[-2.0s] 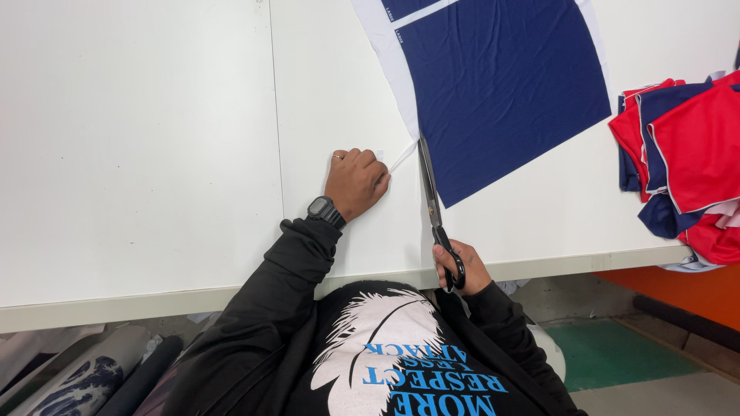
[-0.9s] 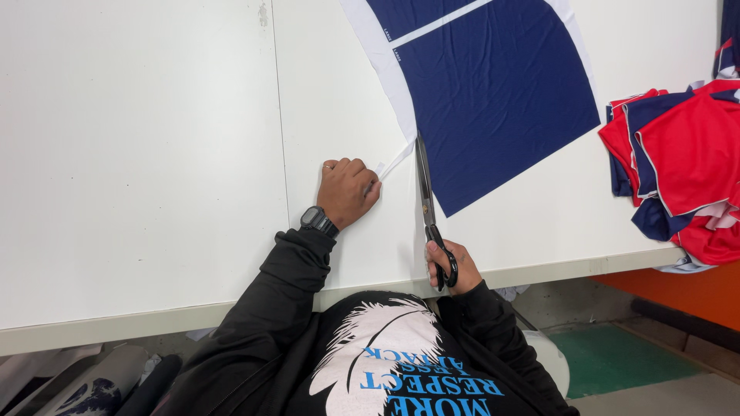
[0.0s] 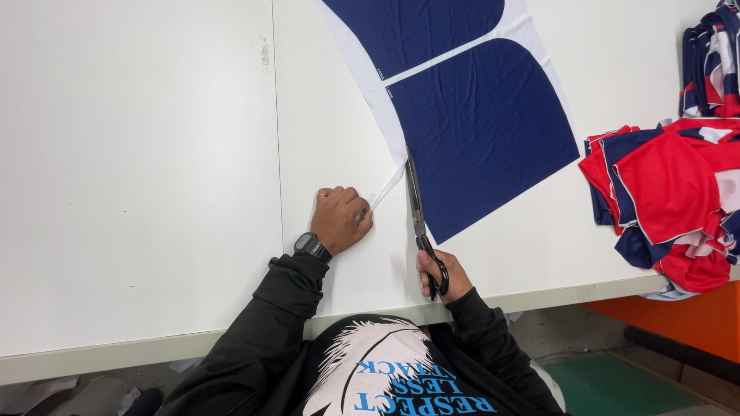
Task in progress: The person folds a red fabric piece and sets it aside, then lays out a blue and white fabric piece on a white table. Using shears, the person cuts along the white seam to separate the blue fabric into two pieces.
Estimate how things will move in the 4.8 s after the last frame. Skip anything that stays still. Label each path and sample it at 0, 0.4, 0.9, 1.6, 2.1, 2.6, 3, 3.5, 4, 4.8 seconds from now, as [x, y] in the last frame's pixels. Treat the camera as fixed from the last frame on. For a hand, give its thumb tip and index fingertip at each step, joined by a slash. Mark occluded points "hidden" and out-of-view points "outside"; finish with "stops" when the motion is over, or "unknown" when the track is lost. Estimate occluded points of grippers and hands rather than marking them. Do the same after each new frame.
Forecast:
black-handled fabric shears: [420, 226] [419, 220] [421, 214] [420, 212] [422, 205] [425, 198] [425, 189] [424, 178] [423, 166] [417, 152]
navy and white fabric piece: [468, 87] [463, 80] [459, 73] [457, 69] [455, 64] [454, 59] [454, 56] [454, 54] stops
white fabric trim strip: [394, 178] [392, 173] [392, 170] [377, 145] [381, 123] [383, 118] [383, 116] [380, 106] stops
left hand: [367, 212]/[362, 214] [364, 213]/[359, 216] [362, 213]/[357, 214] [355, 158]/[347, 143] [391, 146]/[387, 144] [390, 143]/[386, 145] [390, 144]/[386, 144] [388, 142]/[384, 138] stops
right hand: [420, 250]/[420, 272] [423, 241]/[423, 264] [426, 236]/[426, 257] [428, 233]/[428, 256] [426, 226]/[429, 247] [434, 221]/[436, 242] [425, 215]/[438, 232] [430, 200]/[435, 221] [431, 189]/[439, 209] [425, 175]/[433, 194]

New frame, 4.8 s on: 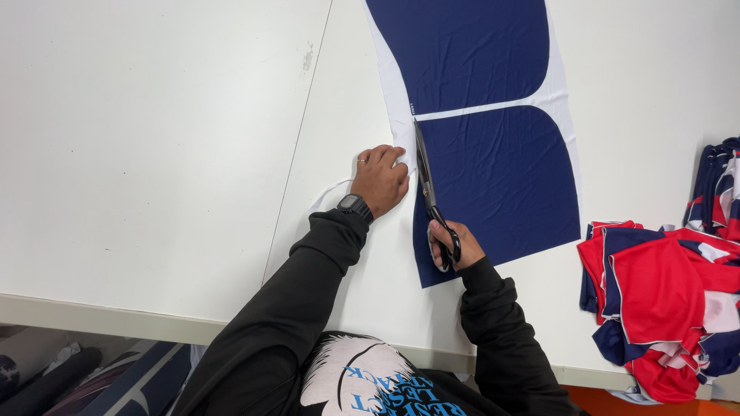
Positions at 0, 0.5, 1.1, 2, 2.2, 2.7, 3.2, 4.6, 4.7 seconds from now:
black-handled fabric shears: [429, 196] [429, 192] [428, 186] [428, 176] [428, 173] [428, 167] [427, 162] [425, 142] [425, 143]
right hand: [431, 220]/[434, 240] [434, 216]/[435, 236] [429, 211]/[434, 230] [432, 198]/[435, 219] [432, 194]/[433, 215] [434, 187]/[434, 211] [430, 185]/[436, 204] [435, 160]/[436, 184] [435, 160]/[438, 183]

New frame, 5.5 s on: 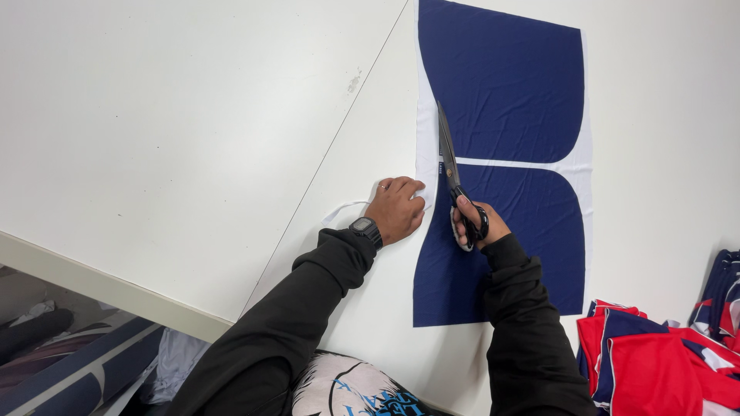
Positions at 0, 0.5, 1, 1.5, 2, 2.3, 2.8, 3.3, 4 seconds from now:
black-handled fabric shears: [452, 177] [454, 176] [518, 198] [461, 352] [493, 377] [426, 342] [408, 324] [409, 302] [406, 296]
navy and white fabric piece: [506, 163] [505, 163] [497, 171] [480, 288] [466, 299] [474, 302] [478, 288] [478, 284] [475, 279]
white fabric trim strip: [427, 174] [426, 175] [415, 182] [374, 288] [378, 270] [355, 308] [355, 296] stops
left hand: [420, 212]/[416, 209] [420, 211]/[416, 209] [413, 219]/[410, 215] [350, 344]/[350, 330] [369, 307]/[373, 286] [383, 266]/[383, 247] [386, 246]/[383, 233] stops
right hand: [461, 195]/[456, 219] [457, 196]/[462, 216] [493, 237]/[520, 234] [440, 378]/[472, 376] [462, 408]/[492, 405] [422, 395]/[422, 390] [409, 367]/[407, 374] [409, 337]/[408, 346] [403, 331]/[404, 342]

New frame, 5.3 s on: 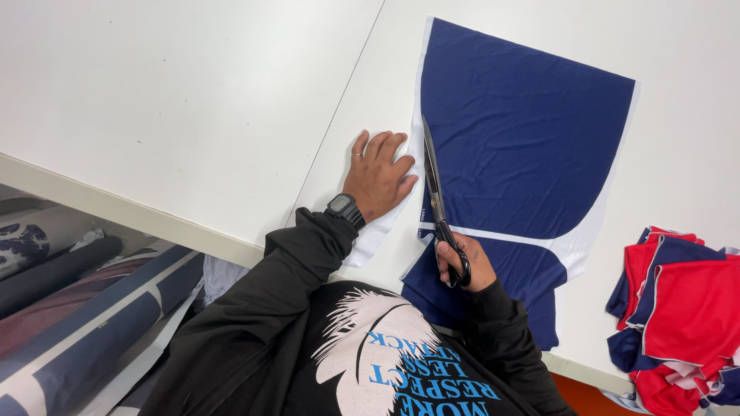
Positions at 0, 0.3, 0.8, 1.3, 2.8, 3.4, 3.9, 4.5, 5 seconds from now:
black-handled fabric shears: [437, 207] [436, 206] [427, 203] [427, 204] [427, 190] [427, 190] [428, 181] [427, 174] [417, 170]
navy and white fabric piece: [509, 208] [508, 208] [504, 210] [510, 215] [511, 197] [510, 194] [508, 193] stops
white fabric trim strip: [379, 229] [378, 229] [377, 233] [383, 226] [393, 193] stops
left hand: [412, 179]/[408, 166] [412, 179]/[407, 167] [410, 181]/[404, 171] [404, 174]/[403, 158] [413, 120]/[415, 112] [415, 118]/[412, 114] stops
right hand: [438, 241]/[441, 257] [438, 240]/[439, 255] [427, 235]/[426, 251] [423, 232]/[422, 251] [424, 221]/[420, 241] [423, 220]/[420, 238] [422, 212]/[420, 231] [421, 203]/[419, 223] [409, 198]/[406, 219]

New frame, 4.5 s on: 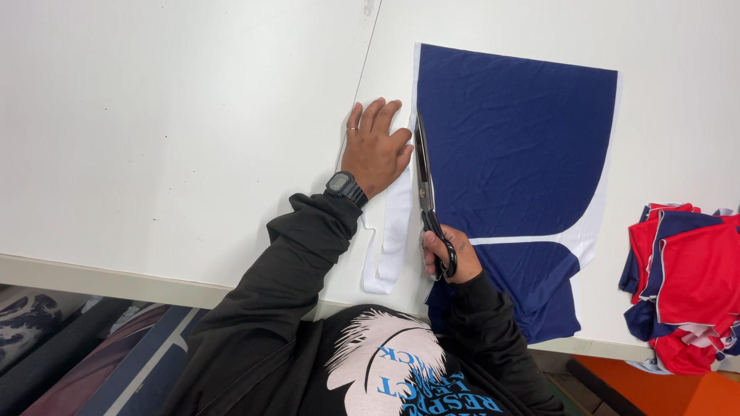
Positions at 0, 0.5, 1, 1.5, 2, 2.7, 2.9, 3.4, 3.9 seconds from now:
black-handled fabric shears: [427, 199] [416, 197] [426, 204] [422, 195] [421, 187] [421, 173] [421, 173] [423, 164] [421, 154]
navy and white fabric piece: [509, 208] [505, 211] [530, 206] [524, 206] [521, 204] [521, 208] stops
left hand: [407, 147]/[401, 144] [403, 146]/[399, 144] [410, 120]/[409, 111] [409, 119]/[406, 118] stops
right hand: [425, 229]/[426, 247] [413, 226]/[413, 245] [422, 232]/[418, 253] [417, 222]/[414, 242] [414, 215]/[412, 236] [418, 201]/[413, 223] [415, 202]/[414, 223] [418, 192]/[415, 215] [420, 183]/[413, 205]

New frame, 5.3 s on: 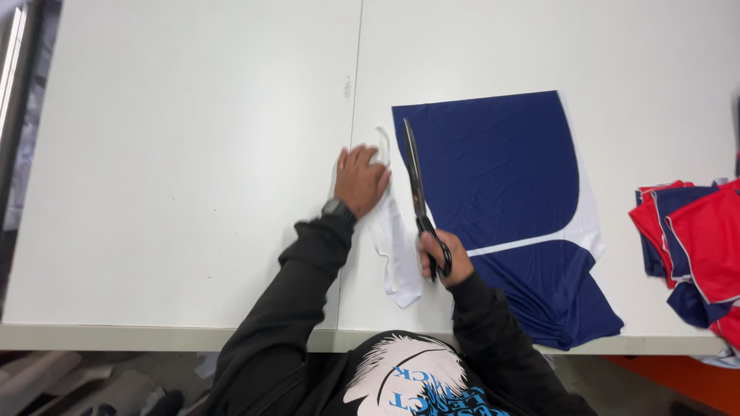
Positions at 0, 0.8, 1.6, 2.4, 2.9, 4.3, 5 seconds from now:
black-handled fabric shears: [420, 208] [501, 247] [585, 142] [478, 164] hidden [498, 124] [568, 186]
navy and white fabric piece: [509, 220] [487, 221] [425, 161] [325, 206] [344, 213] [366, 167] [421, 181]
left hand: [391, 184]/[383, 175] [296, 281]/[290, 258] [361, 100]/[325, 79] [382, 216]/[371, 202] [434, 266]/[453, 232] [276, 201]/[253, 185] [301, 172]/[278, 145]
right hand: [424, 237]/[422, 253] [484, 274]/[506, 269] [552, 179]/[581, 177] [463, 198]/[480, 183] unknown

